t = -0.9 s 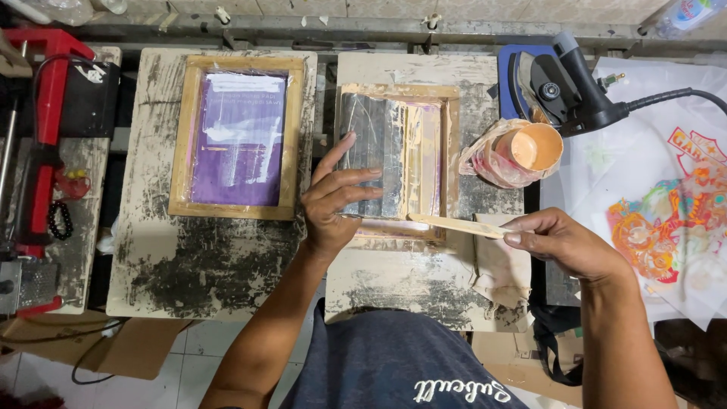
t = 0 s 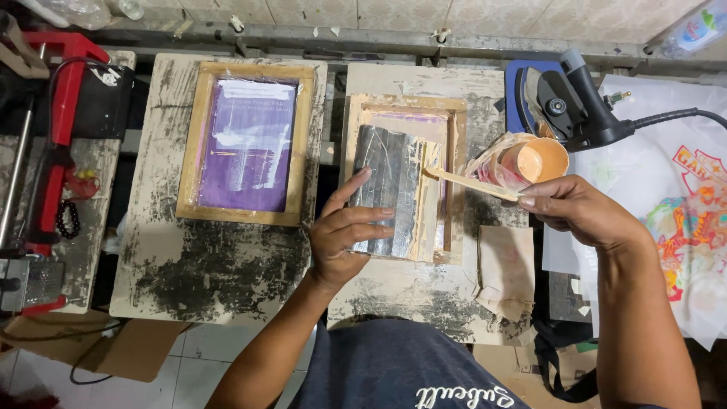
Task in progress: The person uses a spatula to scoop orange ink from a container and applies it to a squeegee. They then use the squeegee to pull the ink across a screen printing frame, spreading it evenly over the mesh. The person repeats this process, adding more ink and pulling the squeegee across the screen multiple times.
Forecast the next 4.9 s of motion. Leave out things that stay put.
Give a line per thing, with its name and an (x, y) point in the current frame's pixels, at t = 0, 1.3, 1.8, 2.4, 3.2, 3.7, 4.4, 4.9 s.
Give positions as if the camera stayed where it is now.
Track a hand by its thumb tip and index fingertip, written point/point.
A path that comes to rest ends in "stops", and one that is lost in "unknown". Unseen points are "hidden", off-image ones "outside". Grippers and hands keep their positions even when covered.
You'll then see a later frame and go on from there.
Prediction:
dark squeegee with ink-covered blade: (394, 193) (347, 187) (350, 185) (354, 187) (331, 172) (340, 173) (332, 175) (349, 177)
wooden spatula: (475, 185) (443, 180) (422, 163) (434, 188) (388, 183) (423, 205) (393, 182) (440, 213)
left hand: (382, 229)/(390, 232) (338, 210)/(348, 220) (342, 204)/(350, 219) (342, 202)/(354, 221) (335, 195)/(332, 202) (340, 192)/(337, 203) (337, 198)/(332, 204) (352, 199)/(345, 201)
right hand: (525, 206)/(519, 211) (437, 208)/(440, 184) (426, 208)/(428, 179) (438, 229)/(441, 207) (412, 224)/(401, 199) (448, 241)/(443, 220) (422, 229)/(408, 203) (476, 246)/(461, 222)

